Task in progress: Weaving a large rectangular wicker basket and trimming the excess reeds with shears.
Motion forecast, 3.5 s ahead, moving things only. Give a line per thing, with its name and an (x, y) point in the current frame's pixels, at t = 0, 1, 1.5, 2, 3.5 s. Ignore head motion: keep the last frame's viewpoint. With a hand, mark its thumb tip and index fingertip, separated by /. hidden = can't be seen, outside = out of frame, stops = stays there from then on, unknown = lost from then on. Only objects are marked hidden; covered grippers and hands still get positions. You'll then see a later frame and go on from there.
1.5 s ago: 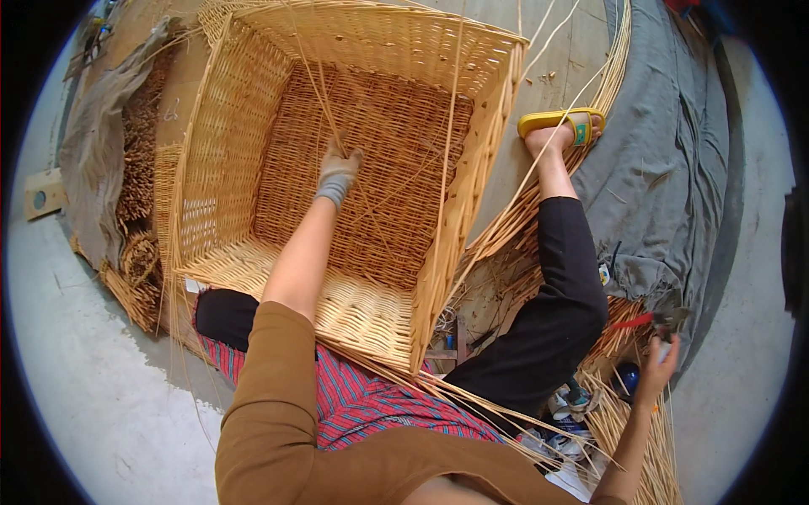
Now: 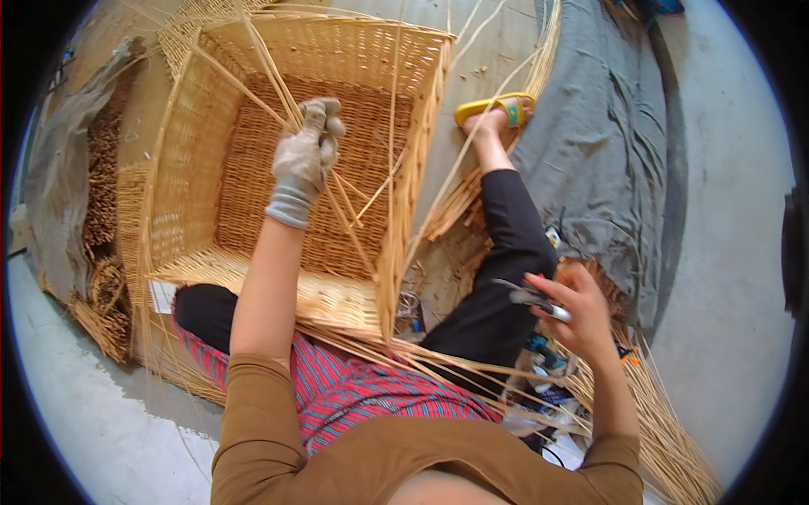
large rectangular wicker basket: (301, 170) (283, 190) (300, 176) (299, 177) (260, 232)
red and white handled pruning shears: (533, 299) (424, 322) (404, 347) (407, 343) (420, 302)
bunch of reed offcuts: (301, 133) (330, 114) (483, 224) (482, 221) (481, 341)
left hand: (322, 107)/(335, 108) (351, 134)/(356, 140) (439, 240)/(449, 228) (444, 246)/(451, 225) (428, 344)/(440, 330)
right hand: (547, 305)/(547, 279) (407, 311)/(407, 326) (386, 334)/(383, 347) (389, 335)/(394, 339) (432, 335)/(436, 300)

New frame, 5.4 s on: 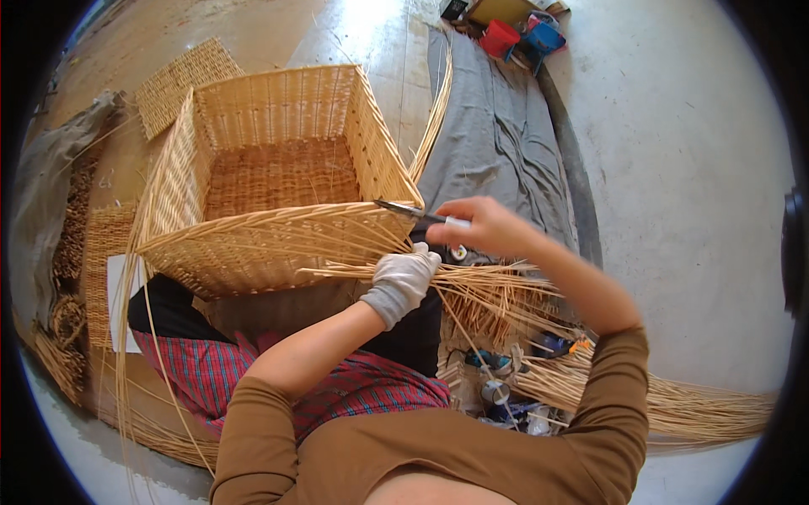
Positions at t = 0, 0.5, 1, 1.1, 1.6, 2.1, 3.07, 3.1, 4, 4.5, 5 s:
large rectangular wicker basket: (278, 183) (267, 190) (259, 190) stops
red and white handled pruning shears: (430, 217) (418, 209) (397, 207) (388, 208) (368, 205) (331, 205) (256, 215) (255, 212) (190, 256) (184, 234) (188, 250)
bunch of reed offcuts: (436, 274) (438, 272) (411, 305) (410, 307) (396, 315) (388, 325) (360, 327) (359, 326) (177, 279) (144, 335) (88, 354)
left hand: (423, 269)/(424, 260) (420, 271)/(422, 262) (415, 299)/(412, 294) (413, 302)/(409, 300) (404, 316)/(399, 307) (400, 333)/(397, 324) (381, 345)/(379, 342) (379, 344)/(378, 341) (208, 259)/(211, 260) (193, 332)/(176, 322) (123, 339)/(123, 335)
right hand: (431, 235)/(438, 228) (419, 228)/(443, 204) (395, 227)/(428, 207) (384, 227)/(415, 205) (364, 220)/(411, 208) (324, 224)/(373, 207) (236, 233)/(289, 213) (233, 233)/(287, 213) (180, 279)/(227, 272) (160, 254)/(202, 242) (170, 268)/(215, 251)

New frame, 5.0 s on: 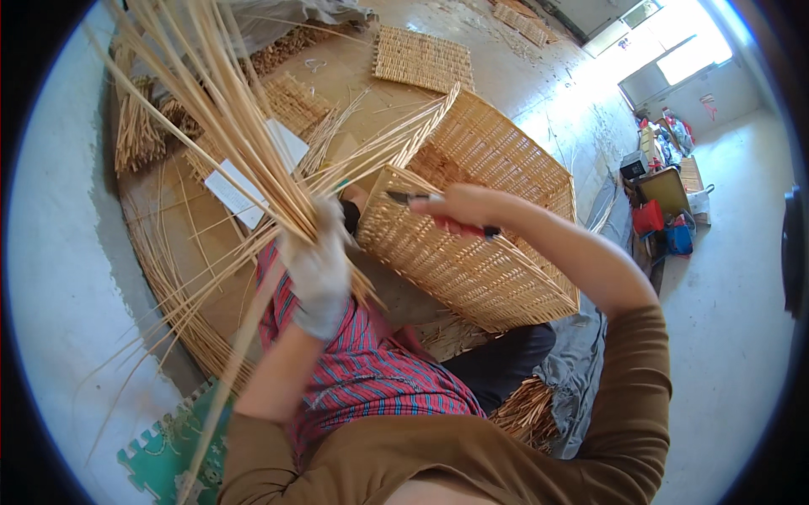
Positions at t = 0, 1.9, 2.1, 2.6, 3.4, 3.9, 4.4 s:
large rectangular wicker basket: (470, 215) (524, 179) (535, 182) (537, 219) (507, 232) (509, 234) (533, 241)
red and white handled pruning shears: (436, 208) (492, 289) (454, 295) (452, 342) (471, 400) (468, 379) (504, 344)
bunch of long reed ends: (259, 237) (415, 24) (426, 42) (367, 232) (313, 348) (314, 315) (449, 246)
left hand: (331, 209)/(325, 204) (485, 50)/(478, 51) (491, 67)/(492, 67) (449, 233)/(453, 226) (418, 312)/(441, 286) (430, 293)/(447, 277) (472, 237)/(524, 215)
right hand: (412, 205)/(450, 230) (491, 281)/(490, 280) (454, 281)/(447, 285) (452, 337)/(433, 340) (480, 384)/(438, 407) (479, 359)/(444, 382) (512, 329)/(492, 342)

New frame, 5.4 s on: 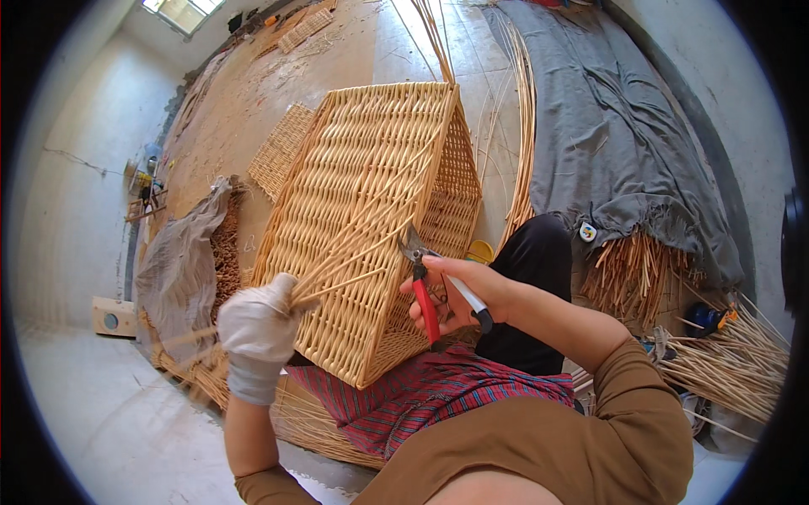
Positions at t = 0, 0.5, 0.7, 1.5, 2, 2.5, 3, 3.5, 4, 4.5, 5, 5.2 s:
large rectangular wicker basket: (369, 227) (367, 218) (363, 218) (391, 176) (376, 205) (365, 231) (298, 239) (331, 195) (382, 213) stops
red and white handled pruning shears: (432, 278) (445, 229) (444, 211) (472, 136) (492, 156) (500, 139) (376, 55) (378, 238) (457, 351) (445, 351) (468, 263) (461, 239)
bunch of long reed ends: (288, 300) (244, 246) (224, 202) (353, 38) (294, 88) hidden hidden hidden hidden hidden hidden hidden
bunch of long reed ends: hidden hidden hidden hidden hidden hidden hidden (309, 343) (314, 393) (260, 335) (221, 235) (207, 188)
left hand: (310, 303)/(295, 292) (271, 243)/(243, 242) (223, 211)/(226, 204) (330, 42)/outside (284, 95)/(283, 88) (301, 473)/(284, 455) (323, 350)/(289, 349) (366, 328)/(300, 309) (350, 362)/(322, 302) (265, 305)/(300, 261) (217, 206)/(249, 160) (211, 153)/(253, 112)
right hand: (427, 255)/(408, 289) (440, 210)/(425, 242) (443, 186)/(430, 217) (474, 116)/(453, 139) (481, 144)/(479, 157) (489, 116)/(487, 126) (347, 63)/(361, 52) (360, 271)/(372, 247) (446, 358)/(426, 369) (433, 321)/(425, 361) (465, 234)/(446, 270) (460, 210)/(440, 248)

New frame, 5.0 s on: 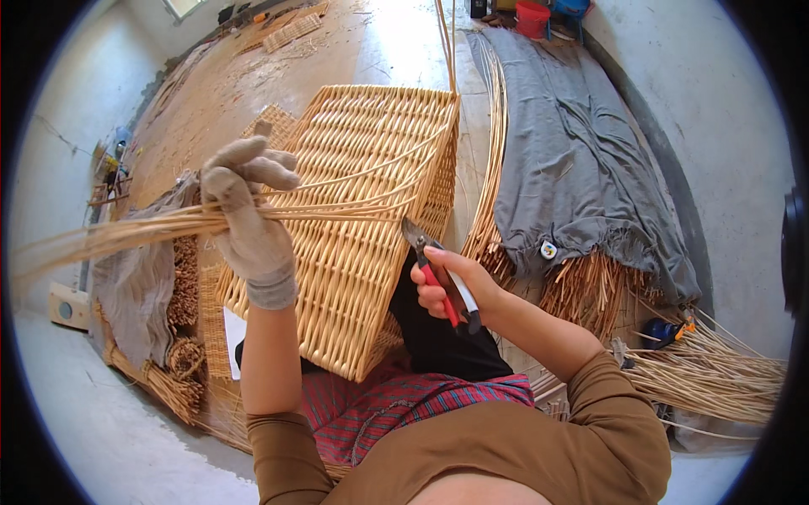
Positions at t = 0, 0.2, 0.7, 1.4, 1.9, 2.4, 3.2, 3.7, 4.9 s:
large rectangular wicker basket: (351, 221) (351, 221) (351, 221) (351, 221) (351, 221) (351, 221) (351, 221) (338, 222) (362, 195)
red and white handled pruning shears: (436, 271) (430, 249) (435, 240) (453, 214) (450, 186) (466, 156) (474, 144) (463, 134) (475, 308)
bunch of long reed ends: (209, 218) (204, 166) (227, 126) (229, 87) (268, 22) outside (395, 22) hidden hidden
left hand: (212, 186)/(250, 145) (217, 130)/(263, 99) (242, 100)/(281, 71) (223, 35)/(282, 19) outside outside (424, 24)/(415, 38) (197, 444)/(187, 438) (409, 323)/(373, 273)
right hand: (434, 244)/(415, 277) (431, 221)/(410, 257) (435, 220)/(409, 252) (455, 189)/(433, 219) (450, 165)/(432, 194) (469, 133)/(452, 156) (469, 124)/(466, 144) (444, 117)/(446, 121) (466, 300)/(450, 317)

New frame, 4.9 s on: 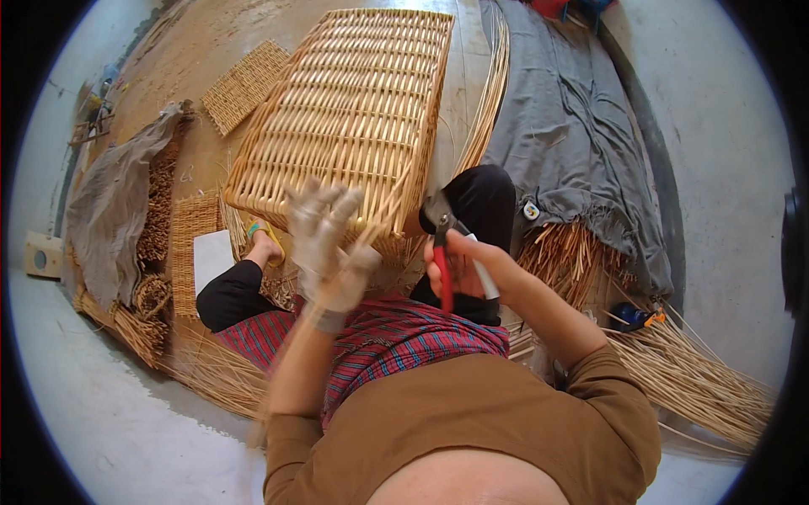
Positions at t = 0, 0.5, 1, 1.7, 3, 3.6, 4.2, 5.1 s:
red and white handled pruning shears: (453, 249) (440, 242) (493, 189) (459, 116) (465, 107) (460, 102) (460, 131) (345, 266)
few thin reed ends: (339, 271) (294, 125) hidden hidden hidden hidden hidden hidden
left hand: (383, 245)/(352, 188) (366, 94)/(378, 85) (142, 246)/(151, 226) (224, 293)/(207, 285) (323, 153)/(341, 154) (320, 155)/(335, 155) (325, 152)/(331, 154) (307, 160)/(312, 151)
right hand: (445, 238)/(425, 255) (440, 215)/(425, 257) (485, 183)/(466, 206) (465, 86)/(436, 116) (464, 78)/(439, 111) (460, 71)/(437, 104) (451, 119)/(439, 142) (340, 272)/(331, 249)

